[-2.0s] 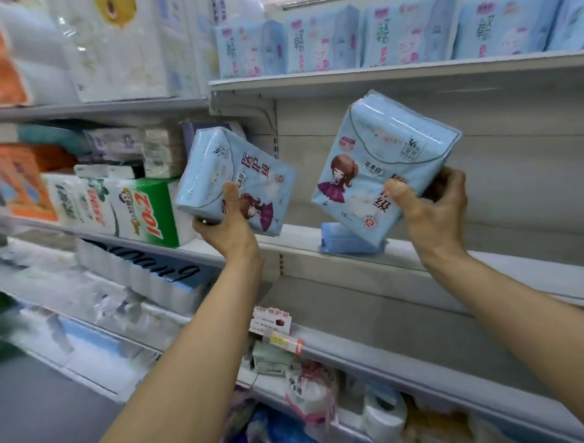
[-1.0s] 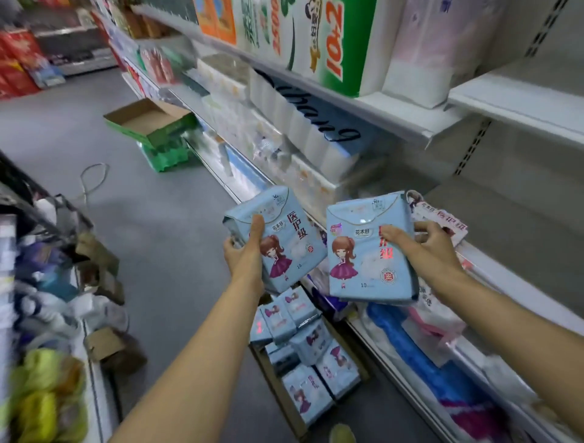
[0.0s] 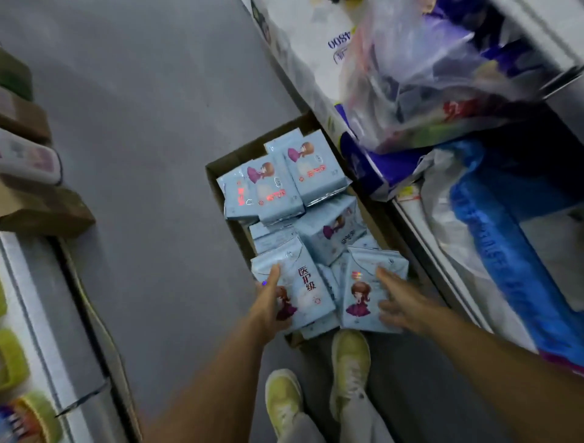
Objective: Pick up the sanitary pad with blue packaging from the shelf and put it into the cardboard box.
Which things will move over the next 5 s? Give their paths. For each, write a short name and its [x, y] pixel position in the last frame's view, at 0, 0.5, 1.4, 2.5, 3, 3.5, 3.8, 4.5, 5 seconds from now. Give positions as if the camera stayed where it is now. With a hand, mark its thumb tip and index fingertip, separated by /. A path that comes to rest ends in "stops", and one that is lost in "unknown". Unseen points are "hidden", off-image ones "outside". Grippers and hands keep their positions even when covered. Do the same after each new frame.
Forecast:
left hand: [280, 260]/[285, 282] [291, 275]/[293, 286] unknown
right hand: [375, 268]/[374, 269] [366, 277]/[369, 266] unknown

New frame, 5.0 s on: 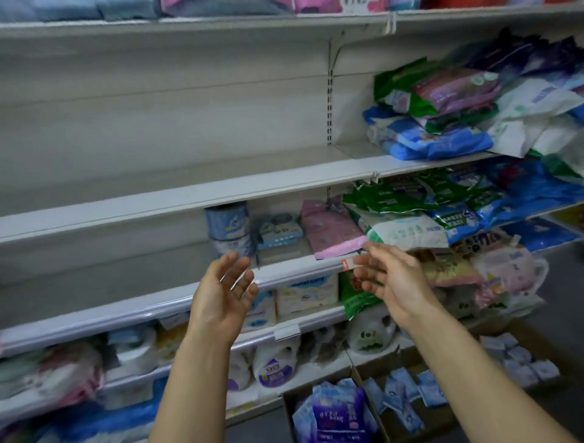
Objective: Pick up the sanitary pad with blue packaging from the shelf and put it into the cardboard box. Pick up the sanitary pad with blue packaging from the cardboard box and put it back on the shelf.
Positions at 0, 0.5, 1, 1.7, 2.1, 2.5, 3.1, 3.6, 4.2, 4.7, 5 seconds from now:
left hand: [233, 257]/[242, 255] outside/[4, 321] outside outside outside outside outside outside outside outside outside
right hand: [367, 248]/[362, 246] [181, 277]/[173, 277] outside outside outside outside outside outside outside outside outside

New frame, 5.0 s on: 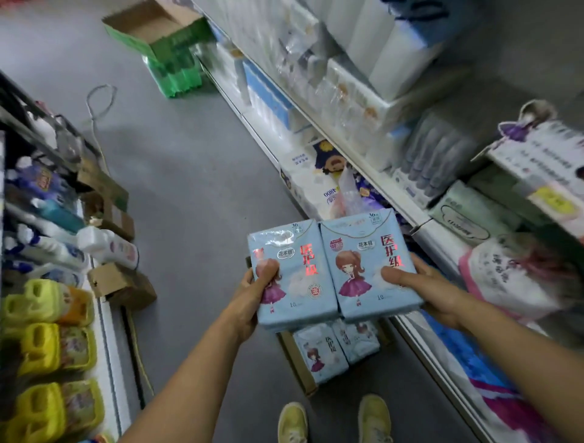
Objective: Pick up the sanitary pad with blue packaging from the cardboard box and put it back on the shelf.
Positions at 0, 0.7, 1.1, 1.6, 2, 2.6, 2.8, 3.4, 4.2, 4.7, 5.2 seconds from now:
light blue pad pack with cartoon girl: [292, 274] [332, 88] hidden hidden hidden hidden hidden hidden hidden hidden hidden
light blue pad pack with cartoon girl: [370, 264] outside hidden hidden hidden hidden hidden hidden hidden hidden hidden
left hand: [282, 263]/[277, 266] [296, 59]/[306, 90] unknown
right hand: [383, 278]/[379, 256] outside unknown

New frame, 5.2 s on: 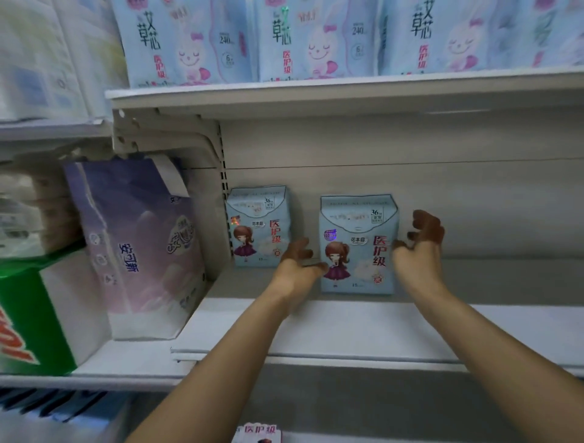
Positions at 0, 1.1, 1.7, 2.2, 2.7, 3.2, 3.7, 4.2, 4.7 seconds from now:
light blue pad pack with cartoon girl: [358, 244] [253, 243] stops
left hand: [325, 267]/[312, 245] [248, 258]/[230, 240] [214, 263]/[197, 252] [79, 437]/[86, 421] outside outside outside outside outside
right hand: [399, 245]/[412, 213] [272, 267]/[286, 253] [281, 267]/[288, 243] outside outside outside outside outside outside

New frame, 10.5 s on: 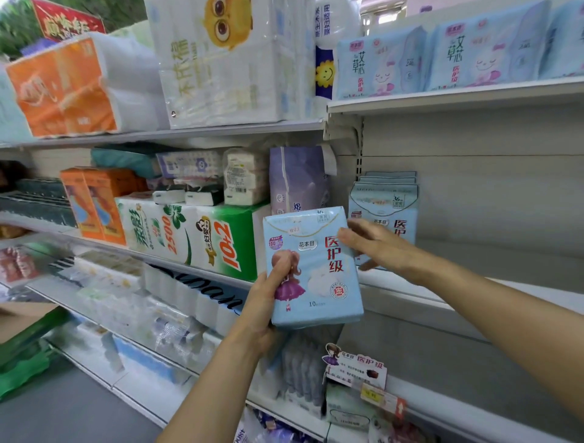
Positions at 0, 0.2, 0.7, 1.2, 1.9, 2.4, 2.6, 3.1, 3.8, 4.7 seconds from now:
light blue pad pack with cartoon girl: [312, 267] [316, 267] [355, 249] [374, 238] [367, 237] [371, 237] [371, 238] [369, 237] hidden hidden
left hand: [294, 263]/[303, 260] [297, 262]/[304, 258] [357, 273]/[345, 255] [372, 262]/[353, 236] [372, 263]/[365, 242] [377, 261]/[367, 239] [375, 260]/[356, 234] [308, 286]/[305, 279] outside outside
right hand: [332, 230]/[336, 226] [332, 259]/[331, 249] [370, 261]/[384, 228] [376, 254]/[426, 210] [366, 255]/[388, 227] [368, 254]/[389, 232] [366, 258]/[396, 231] [346, 290]/[352, 286] outside outside

